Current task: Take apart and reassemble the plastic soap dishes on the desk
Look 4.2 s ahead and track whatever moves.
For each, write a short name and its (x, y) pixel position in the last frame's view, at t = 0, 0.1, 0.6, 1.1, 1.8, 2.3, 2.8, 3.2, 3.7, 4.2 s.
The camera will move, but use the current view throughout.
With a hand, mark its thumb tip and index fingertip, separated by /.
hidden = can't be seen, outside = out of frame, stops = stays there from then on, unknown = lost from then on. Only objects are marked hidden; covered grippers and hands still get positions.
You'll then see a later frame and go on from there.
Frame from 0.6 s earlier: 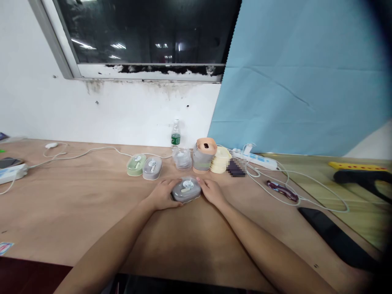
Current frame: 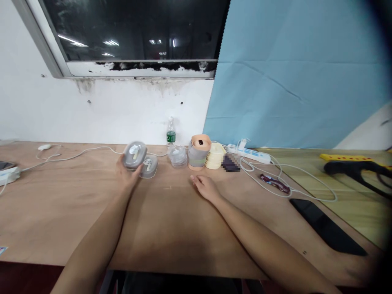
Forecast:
cream soap dish base: (216, 149) (216, 149) (216, 149) (216, 149) (220, 149) (226, 145) (187, 171) (177, 178) (179, 190) (179, 191)
left hand: (142, 164)/(123, 154) (137, 164)/(117, 155) (137, 164)/(116, 156) (149, 167)/(142, 157) (159, 177)/(157, 170) (159, 177)/(157, 169) (160, 175)/(154, 158) (164, 180)/(164, 166) (170, 184)/(170, 185) (171, 186)/(172, 182)
right hand: (192, 176)/(196, 186) (192, 176)/(196, 187) (192, 176)/(196, 186) (217, 163)/(217, 162) (218, 160)/(220, 156) (218, 159)/(226, 158) (192, 179)/(194, 175) (192, 181)/(192, 179) (188, 177)/(193, 182) (200, 150)/(203, 144)

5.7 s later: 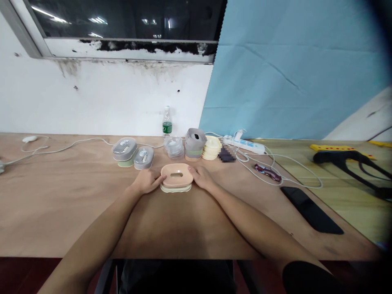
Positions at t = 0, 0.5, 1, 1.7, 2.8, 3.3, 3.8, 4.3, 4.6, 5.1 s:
peach soap dish tray: (176, 175) (176, 180) (176, 179) (176, 179) (177, 182) (177, 182) (177, 181) (176, 181) (176, 179) (168, 165)
clear soap dish lid: (174, 145) (174, 145) (174, 145) (171, 146) (176, 175) (177, 178) (177, 177) (176, 176) (177, 174) (168, 163)
left hand: (165, 176)/(156, 184) (166, 178)/(156, 186) (165, 176)/(155, 183) (163, 173)/(161, 175) (166, 178)/(156, 186) (170, 192)/(155, 189) unknown
right hand: (188, 166)/(195, 179) (186, 172)/(191, 181) (184, 159)/(190, 166) (172, 148)/(170, 142) (184, 167)/(193, 174) (184, 169)/(191, 173) (185, 169)/(188, 170) (183, 170)/(185, 170) (184, 167)/(187, 170) (189, 162)/(191, 169)

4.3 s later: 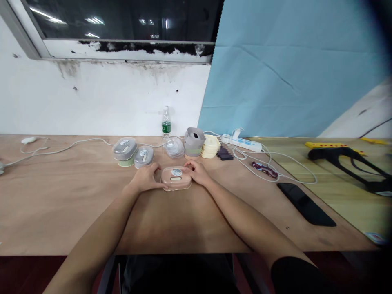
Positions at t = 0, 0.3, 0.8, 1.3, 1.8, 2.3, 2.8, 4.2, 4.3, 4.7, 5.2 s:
peach soap dish tray: (176, 179) (176, 177) (168, 164) (143, 152) stops
clear soap dish lid: (176, 175) (176, 173) (168, 162) (142, 150) stops
cream soap dish base: (211, 141) (211, 141) (211, 141) (211, 141) (211, 142) (211, 142) (216, 137) (175, 177) (174, 177) (174, 176) (173, 182)
gray soap dish tray: (195, 135) (195, 135) (195, 135) (195, 135) (195, 135) (195, 135) (195, 135) (195, 136) (195, 136) (200, 131) (173, 162)
left hand: (167, 188)/(162, 171) (170, 193)/(172, 167) (161, 177)/(162, 157) (149, 162)/(136, 149) (146, 160)/(135, 149) (147, 159)/(134, 148) (145, 158)/(134, 148) (167, 176)/(165, 176) (166, 176)/(165, 175) (166, 176)/(165, 173) (162, 168)/(158, 155)
right hand: (183, 168)/(185, 168) (184, 165)/(186, 168) (188, 160)/(191, 168) (187, 161)/(190, 168) (207, 152)/(208, 149) (211, 151)/(214, 146) (214, 150)/(220, 149) (199, 148)/(202, 140) (199, 147)/(201, 139) (199, 149)/(203, 146) (187, 167)/(187, 166)

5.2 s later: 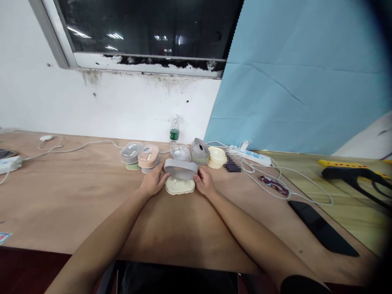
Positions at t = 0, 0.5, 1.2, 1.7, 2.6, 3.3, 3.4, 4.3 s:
gray soap dish tray: (181, 169) (181, 180) stops
clear soap dish lid: (180, 152) (180, 152) (180, 152) (180, 153) (179, 170) (179, 177) stops
left hand: (168, 174)/(165, 161) (170, 177)/(163, 185) (170, 175)/(165, 182) (171, 176)/(164, 184) (167, 171)/(164, 169) (170, 170)/(166, 180) (169, 170)/(165, 181) (170, 173)/(164, 173)
right hand: (193, 175)/(193, 175) (192, 172)/(197, 183) (190, 170)/(194, 174) (181, 160)/(181, 150) (190, 173)/(190, 170) (190, 171)/(194, 182) stops

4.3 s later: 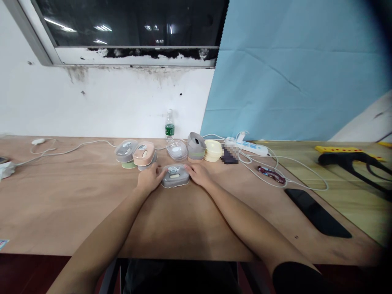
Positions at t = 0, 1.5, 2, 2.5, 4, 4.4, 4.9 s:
gray soap dish tray: (175, 176) (117, 145) (122, 147) stops
clear soap dish lid: (175, 173) (117, 143) (122, 143) stops
cream soap dish base: (213, 147) (213, 147) (213, 147) (213, 147) (197, 146) (181, 161) (178, 179)
left hand: (166, 169)/(161, 169) (129, 154)/(104, 147) (128, 151)/(108, 144) (123, 153)/(105, 148) (171, 180)/(170, 164) (167, 172)/(165, 171) (168, 177)/(166, 178)
right hand: (185, 165)/(189, 175) (190, 160)/(191, 171) (189, 161)/(191, 171) (192, 160)/(193, 169) (201, 159)/(207, 157) (193, 164)/(193, 165) (189, 163)/(189, 156)

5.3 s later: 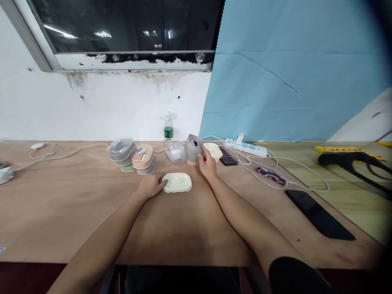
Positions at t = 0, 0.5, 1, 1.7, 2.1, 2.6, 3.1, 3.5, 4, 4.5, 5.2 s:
cream soap dish base: (177, 182) (176, 182) (174, 188) (174, 188) (174, 188) (174, 188) (174, 188) (174, 193) stops
gray soap dish tray: (195, 143) (198, 142) (185, 161) (177, 176) (175, 180) (175, 184) (176, 189) (175, 184) stops
clear soap dish lid: (176, 152) (176, 152) (176, 152) (176, 152) (176, 152) (176, 152) (176, 152) (176, 152) (173, 151) (174, 153) (173, 174)
left hand: (166, 180)/(166, 181) (167, 180)/(167, 179) (166, 175)/(160, 161) (165, 172)/(168, 168) (164, 172)/(165, 179) (164, 175)/(163, 184) (167, 180)/(169, 182) (165, 177)/(166, 179) (164, 175)/(165, 175) (165, 175)/(165, 174) (163, 173)/(160, 162)
right hand: (200, 154)/(201, 147) (197, 156)/(202, 154) (192, 169)/(194, 163) (187, 169)/(193, 178) (185, 174)/(193, 182) (184, 176)/(194, 181) (187, 185)/(196, 188) (186, 176)/(192, 180) (176, 158)/(175, 154) (177, 156)/(179, 154) (186, 167)/(191, 176)

